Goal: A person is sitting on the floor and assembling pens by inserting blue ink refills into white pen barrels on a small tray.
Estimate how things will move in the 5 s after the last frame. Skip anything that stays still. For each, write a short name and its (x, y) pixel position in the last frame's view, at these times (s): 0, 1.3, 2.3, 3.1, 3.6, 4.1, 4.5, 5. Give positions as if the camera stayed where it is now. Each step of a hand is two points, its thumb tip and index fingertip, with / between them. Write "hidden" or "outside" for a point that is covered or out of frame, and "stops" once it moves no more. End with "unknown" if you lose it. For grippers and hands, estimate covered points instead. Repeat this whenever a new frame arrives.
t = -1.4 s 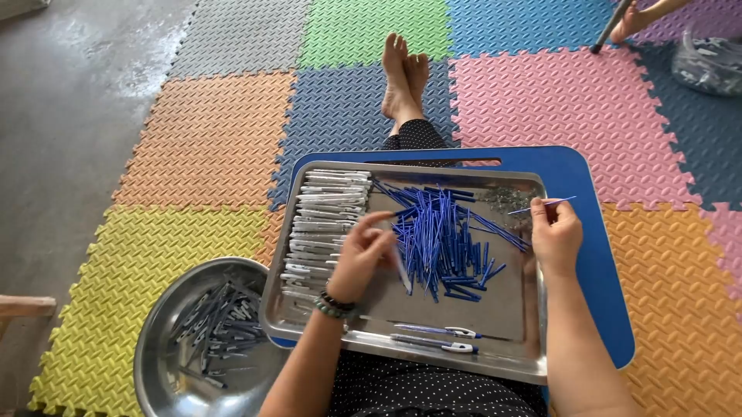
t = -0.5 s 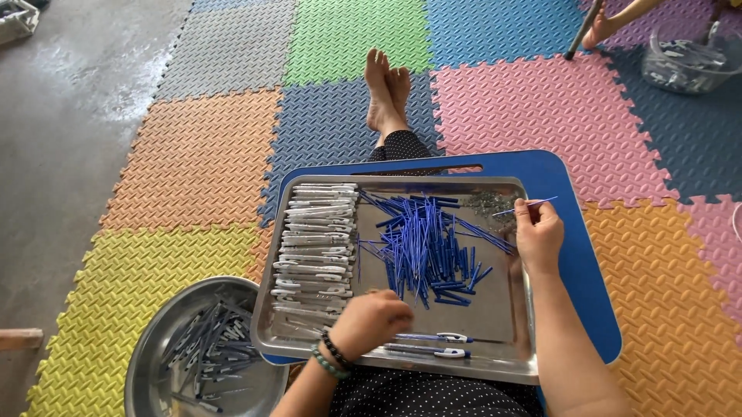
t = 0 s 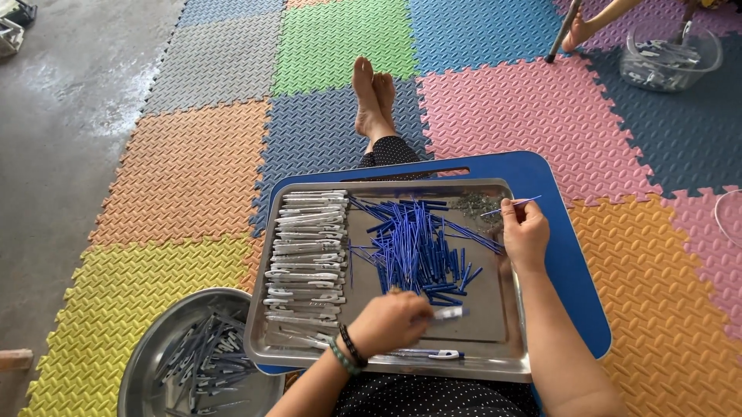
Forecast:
white pen barrel: (431, 315) (399, 255) (414, 256) (406, 258) (396, 258) (414, 274) (417, 284) (413, 273)
thin blue ink refill: (511, 206) (430, 234) (440, 236) (433, 250) (441, 228) hidden hidden hidden
left hand: (429, 318)/(426, 317) (399, 260)/(399, 241) (412, 257)/(412, 241) (406, 263)/(402, 244) (396, 260)/(395, 242) (412, 281)/(417, 263) (416, 292)/(425, 274) (410, 279)/(415, 263)
right hand: (505, 202)/(507, 210) (407, 246)/(412, 242) (414, 244)/(421, 240) (406, 254)/(411, 250) (424, 248)/(427, 221) (422, 232)/(428, 246) (493, 192)/(482, 194) (429, 226)/(418, 236)

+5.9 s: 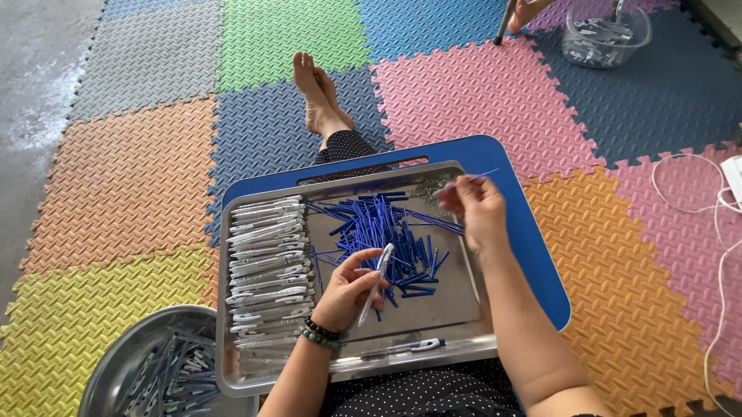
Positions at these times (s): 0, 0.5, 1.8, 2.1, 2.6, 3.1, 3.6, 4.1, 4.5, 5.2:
white pen barrel: (402, 349) (402, 349) (402, 349) (402, 349) (409, 350) (375, 257) (373, 264) (372, 262) (371, 261) (383, 286)
thin blue ink refill: hidden hidden hidden (487, 180) (487, 179) (424, 201) (400, 238) (399, 244) (390, 267) (404, 246)
left hand: (377, 274)/(379, 250) (377, 270)/(379, 248) (317, 254)/(293, 228) (338, 266)/(316, 225) (406, 353)/(405, 349) (376, 262)/(364, 228) (372, 267)/(368, 240) (373, 265)/(365, 240) (372, 267)/(363, 243) (384, 287)/(386, 261)
right hand: (465, 177)/(463, 181) (472, 172)/(471, 178) (484, 176)/(481, 181) (483, 175)/(481, 181) (480, 178)/(479, 181) (413, 205)/(421, 201) (376, 253)/(380, 247) (373, 254)/(377, 249) (370, 260)/(369, 257) (387, 236)/(385, 246)

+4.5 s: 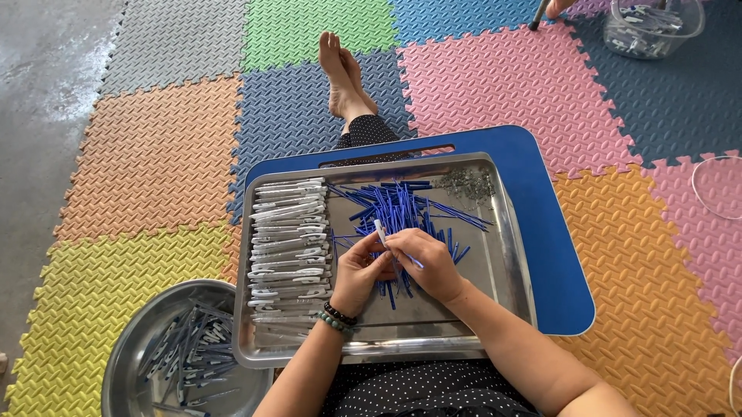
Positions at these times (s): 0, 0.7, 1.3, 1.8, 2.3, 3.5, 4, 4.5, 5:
white pen barrel: (388, 248) (399, 274) (395, 281) (373, 267) (362, 273) (367, 262) (344, 243) hidden hidden
thin blue ink refill: (407, 255) (421, 235) (432, 220) (419, 225) (406, 229) (499, 155) (511, 173) (514, 180) (538, 163)
left hand: (387, 254)/(379, 230) (399, 275)/(402, 249) (397, 283)/(403, 244) (371, 251)/(380, 246) (364, 253)/(376, 248) (367, 247)/(376, 246) (334, 224)/(316, 191) (304, 246)/(309, 229) (190, 239)/(159, 224)
right hand: (386, 247)/(385, 244) (405, 224)/(402, 234) (438, 200)/(431, 208) (402, 229)/(385, 237) (423, 211)/(408, 212) (509, 144)/(491, 147) (513, 164)/(495, 173) (518, 170)/(502, 178) (554, 149)/(538, 155)

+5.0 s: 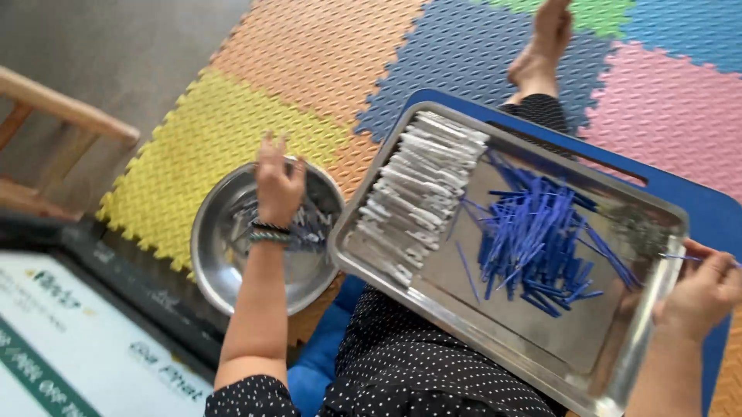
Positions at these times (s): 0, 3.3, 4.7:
thin blue ink refill: (699, 258) (668, 266) (659, 251)
bunch of white pen barrels: hidden (224, 187) (457, 330)
left hand: (303, 160)/(285, 133) (294, 221)/(289, 215) (308, 158)/(307, 159)
right hand: (732, 255)/(704, 250) (671, 259)/(641, 254) (661, 238)/(636, 241)

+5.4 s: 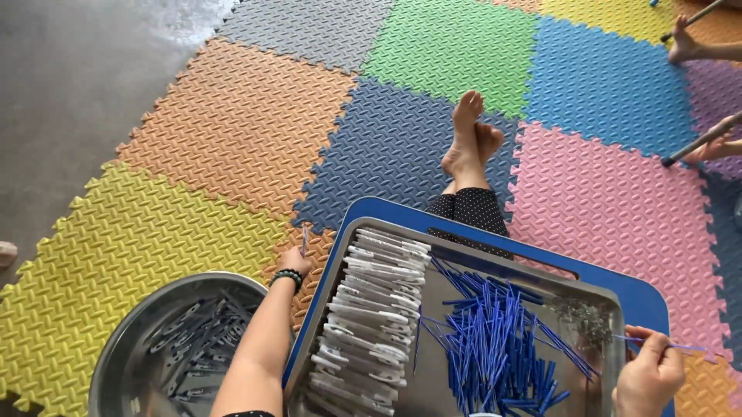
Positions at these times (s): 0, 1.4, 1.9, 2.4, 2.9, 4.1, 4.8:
thin blue ink refill: (661, 344) (651, 388) (596, 398) (559, 416) outside outside outside
white pen barrel: (304, 241) (513, 391) (500, 399) (499, 403) (497, 407) stops
left hand: (307, 261)/(303, 258) (508, 408)/(512, 383) (493, 404)/(492, 368) (490, 404)/(495, 369) (488, 409)/(492, 374) stops
right hand: (664, 333)/(636, 333) (646, 386)/(631, 383) (595, 395)/(581, 393) outside/(530, 414) outside/(528, 415) outside outside

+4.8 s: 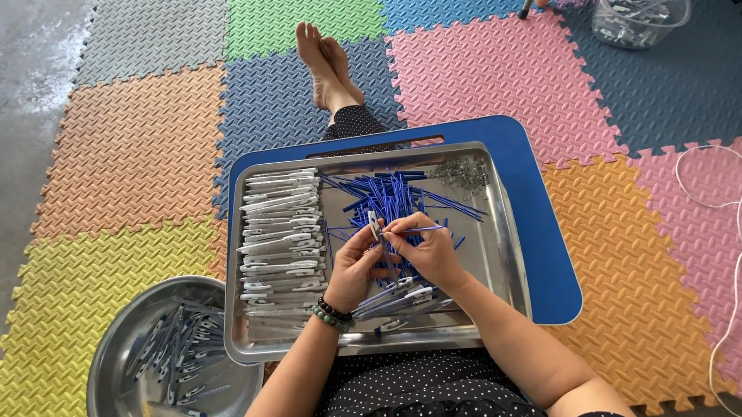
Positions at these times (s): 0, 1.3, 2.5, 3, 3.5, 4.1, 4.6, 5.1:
thin blue ink refill: (415, 229) hidden (395, 225) (398, 222) (394, 230) (424, 206) (459, 191) (493, 178)
white pen barrel: (380, 240) (394, 263) (361, 268) (359, 268) (358, 264) (356, 264) (314, 240) hidden
left hand: (379, 245)/(379, 222) (392, 262)/(399, 239) (364, 248)/(368, 243) (362, 249)/(366, 244) (360, 245)/(366, 244) (361, 244)/(364, 241) (315, 243)/(307, 216) (302, 274)/(304, 260)
right hand: (386, 238)/(390, 233) (396, 214)/(402, 226) (406, 211)/(401, 206) (405, 213)/(392, 216) (406, 214)/(396, 222) (419, 205)/(421, 200) (466, 184)/(470, 178) (483, 176)/(486, 178)

